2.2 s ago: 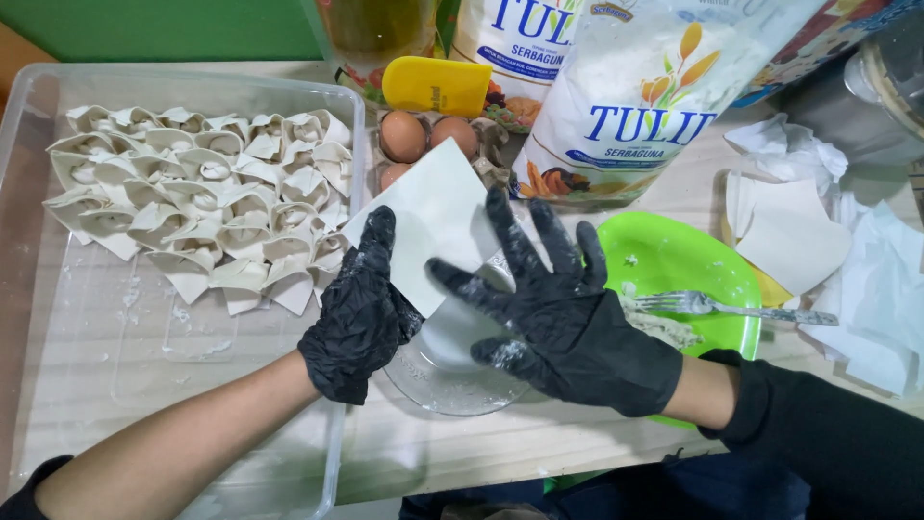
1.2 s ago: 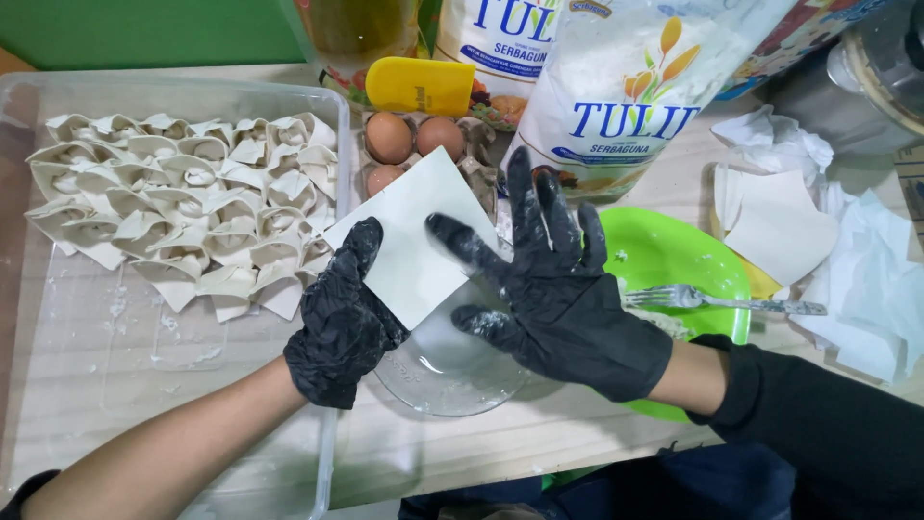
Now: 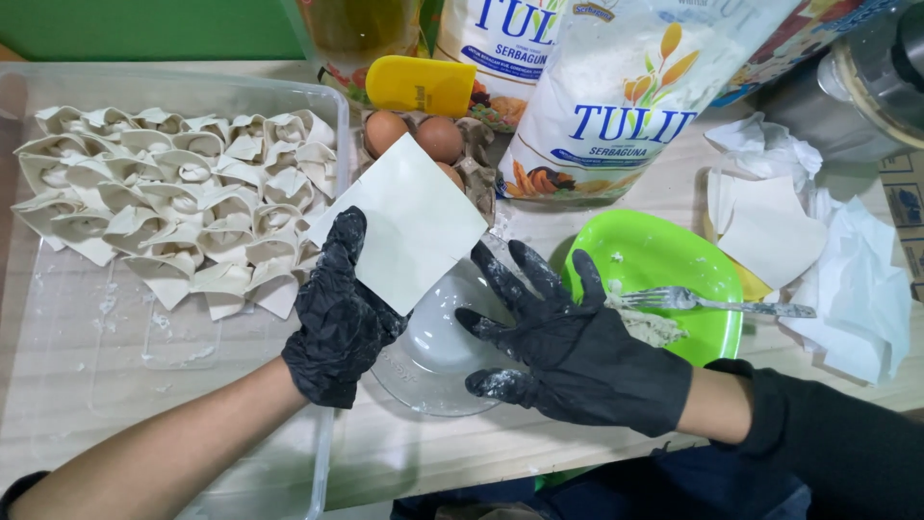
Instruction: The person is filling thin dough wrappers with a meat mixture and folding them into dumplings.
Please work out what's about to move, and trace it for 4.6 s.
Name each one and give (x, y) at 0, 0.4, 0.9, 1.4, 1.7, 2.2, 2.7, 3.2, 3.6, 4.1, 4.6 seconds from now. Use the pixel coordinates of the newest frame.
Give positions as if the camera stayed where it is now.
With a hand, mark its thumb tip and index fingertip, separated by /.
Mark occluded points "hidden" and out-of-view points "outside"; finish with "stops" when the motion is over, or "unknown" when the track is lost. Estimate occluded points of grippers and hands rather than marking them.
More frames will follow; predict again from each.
square dough wrapper: (403, 222) (419, 235) (415, 237) (409, 229) (401, 225) (426, 236) (445, 267) (446, 298) (442, 250) (417, 228) (435, 252)
left hand: (361, 230)/(367, 213) (417, 304)/(383, 243) (417, 303)/(384, 248) (421, 324)/(385, 241) (422, 311)/(390, 239) (430, 306)/(427, 262) (443, 330)/(435, 255) (439, 351)/(478, 345) (426, 314)/(418, 253) (420, 301)/(413, 242) (446, 311)/(441, 227)
right hand: (479, 382)/(460, 307) (441, 360)/(431, 260) (452, 332)/(467, 209) (471, 378)/(430, 312) (485, 372)/(471, 292) (482, 337)/(448, 265) (458, 358)/(445, 248) (439, 369)/(413, 276) (498, 290)/(491, 213) (493, 336)/(477, 278) (434, 309)/(426, 222)

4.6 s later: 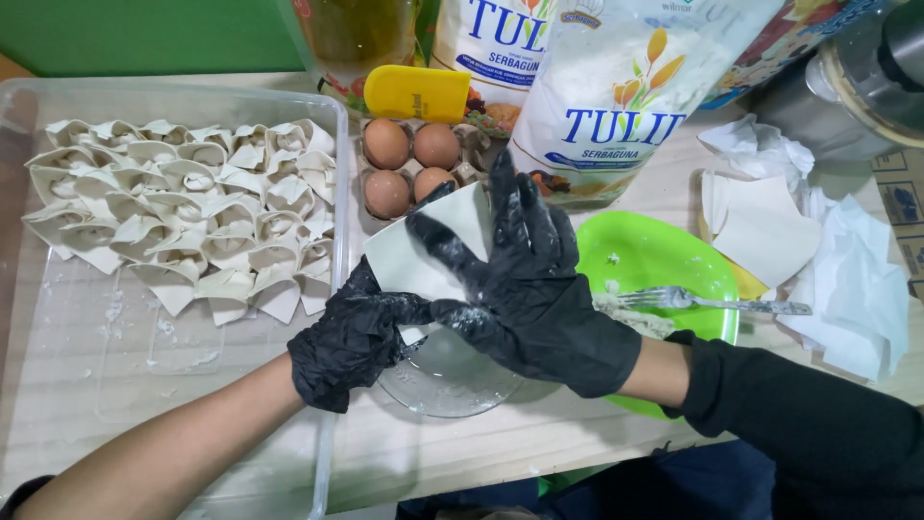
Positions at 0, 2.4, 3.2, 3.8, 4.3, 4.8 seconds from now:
left hand: (440, 313)/(435, 231) (418, 326)/(407, 251) (424, 335)/(412, 258) (443, 309)/(441, 244) (415, 293)/(414, 246) (434, 326)/(398, 251)
right hand: (428, 311)/(419, 226) (485, 359)/(484, 262) (499, 279)/(485, 191) (466, 307)/(446, 214) (484, 322)/(477, 227) (426, 381)/(421, 277)

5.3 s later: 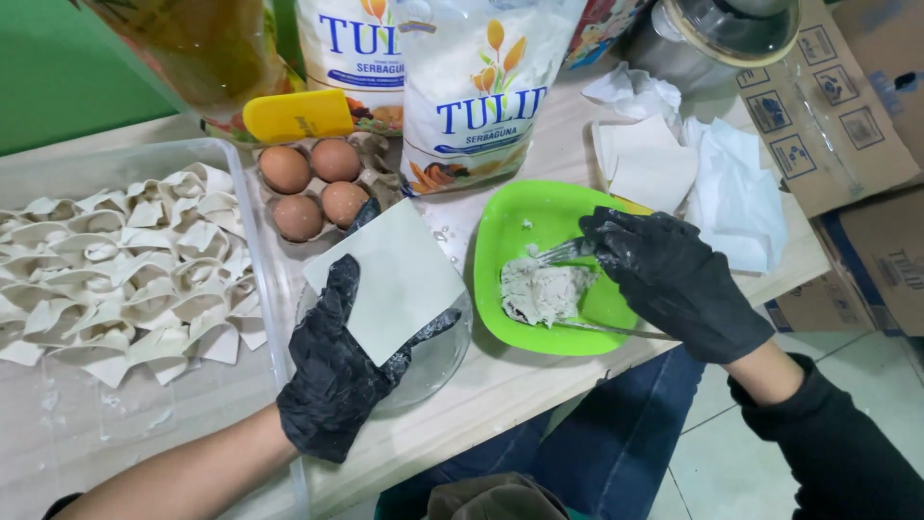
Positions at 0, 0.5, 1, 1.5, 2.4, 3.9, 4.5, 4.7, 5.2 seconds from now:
square dough wrapper: (390, 277) (471, 244) (476, 255) (464, 246) (464, 261) (484, 285) (481, 283) (472, 272) (490, 250)
metal fork: (595, 246) (638, 228) (673, 255) (640, 280) (646, 289) (625, 297) (602, 299) (627, 277) (614, 276)
left hand: (403, 340)/(341, 273) (471, 315)/(444, 238) (456, 308)/(453, 235) (460, 294)/(430, 233) (449, 309)/(437, 237) (446, 343)/(468, 260) (444, 340)/(465, 257) (463, 322)/(455, 250) (483, 296)/(477, 245)
right hand: (607, 268)/(588, 229) (632, 252)/(618, 219) (648, 252)/(618, 225) (649, 282)/(625, 258) (619, 288)/(623, 284) (594, 306)/(594, 294) (599, 315)/(578, 306) (639, 314)/(624, 274) (601, 267)/(592, 252)

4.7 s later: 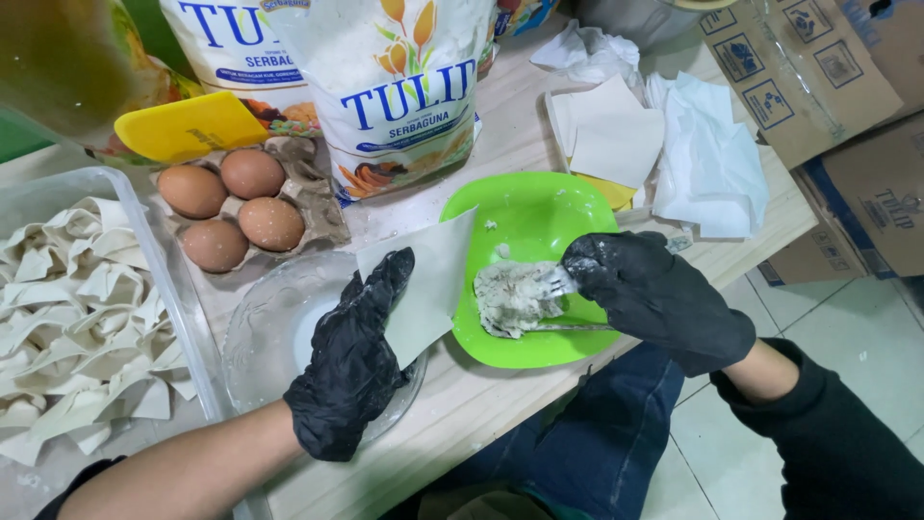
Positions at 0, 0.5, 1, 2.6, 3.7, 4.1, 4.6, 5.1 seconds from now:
square dough wrapper: (424, 283) (437, 259) (426, 257) (458, 279) (464, 283) (465, 279) (461, 288) (455, 288)
metal fork: (595, 270) (574, 278) (630, 258) (568, 239) (602, 249) (623, 250) (624, 244) (622, 229)
left hand: (422, 339)/(400, 262) (434, 312)/(423, 255) (435, 317)/(408, 247) (476, 324)/(440, 257) (456, 322)/(454, 257) (456, 338)/(444, 262) (461, 277)/(480, 237) (455, 278)/(456, 242)
right hand: (613, 308)/(592, 266) (558, 268)/(548, 251) (566, 300)/(565, 263) (489, 288)/(514, 273) (501, 260)/(515, 227) (506, 265)/(521, 237) (511, 273)/(510, 247) (493, 272)/(522, 228)

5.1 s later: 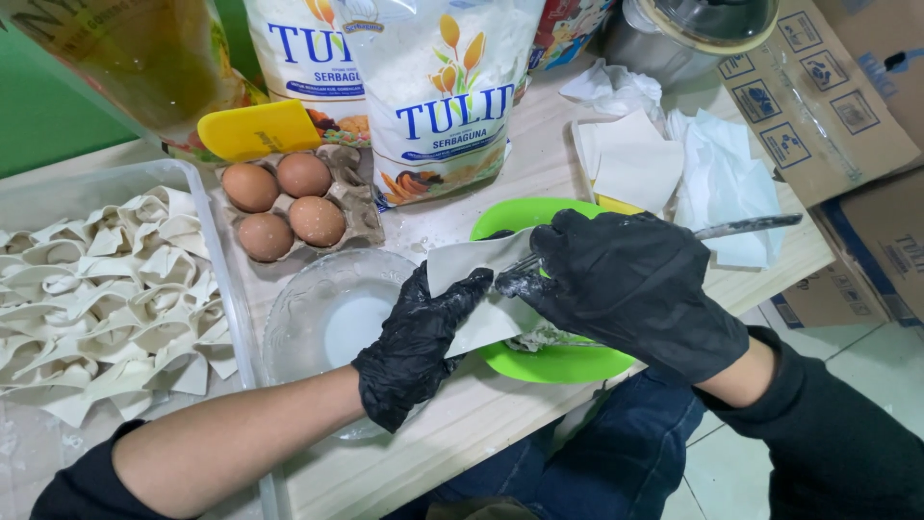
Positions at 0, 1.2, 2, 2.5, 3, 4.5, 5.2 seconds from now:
square dough wrapper: (484, 292) (460, 265) (487, 292) (490, 288) (488, 277) (477, 318) (489, 288)
metal fork: (645, 243) (578, 233) (613, 247) (639, 258) stops
left hand: (485, 281)/(486, 250) (458, 310)/(443, 257) (476, 341)/(447, 256) (484, 328)/(458, 242) (478, 337)/(445, 235) (521, 357)/(515, 270) (519, 319)/(509, 247)
right hand: (520, 278)/(550, 239) (578, 259)/(558, 226) (530, 292)/(546, 294) (544, 250)/(545, 234) (550, 287)/(555, 197) (525, 309)/(513, 261) (517, 300)/(527, 243)

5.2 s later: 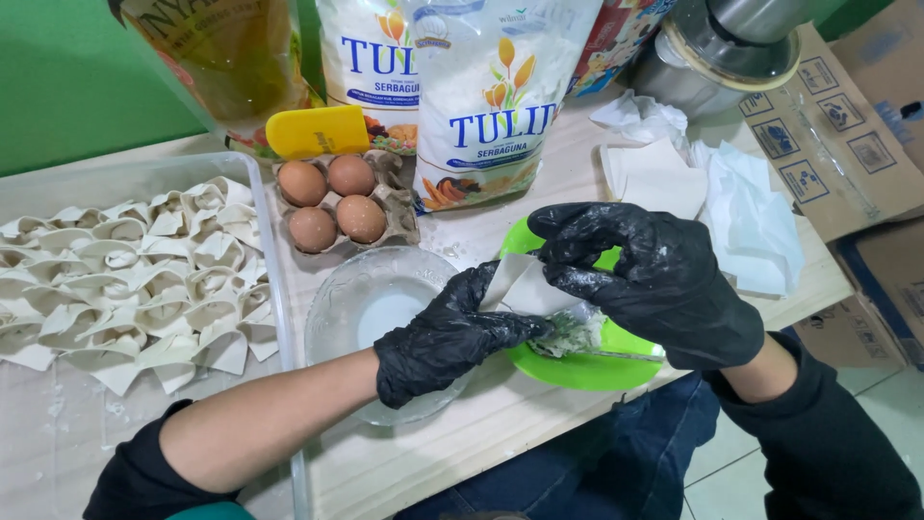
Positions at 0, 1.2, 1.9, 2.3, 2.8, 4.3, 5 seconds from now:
square dough wrapper: (525, 289) (508, 275) (516, 244) (517, 246) (525, 255) (501, 244) (509, 245)
left hand: (556, 317)/(545, 253) (543, 301)/(551, 266) (513, 261)/(519, 208) (532, 262)/(524, 212) (541, 268)/(537, 230) (473, 259)/(479, 240) (542, 273)/(503, 214)
right hand: (552, 302)/(565, 248) (506, 252)/(523, 230) (535, 246)/(523, 200) (534, 244)/(534, 207) (534, 247)/(532, 221) (553, 241)/(538, 217) (521, 232)/(521, 208)

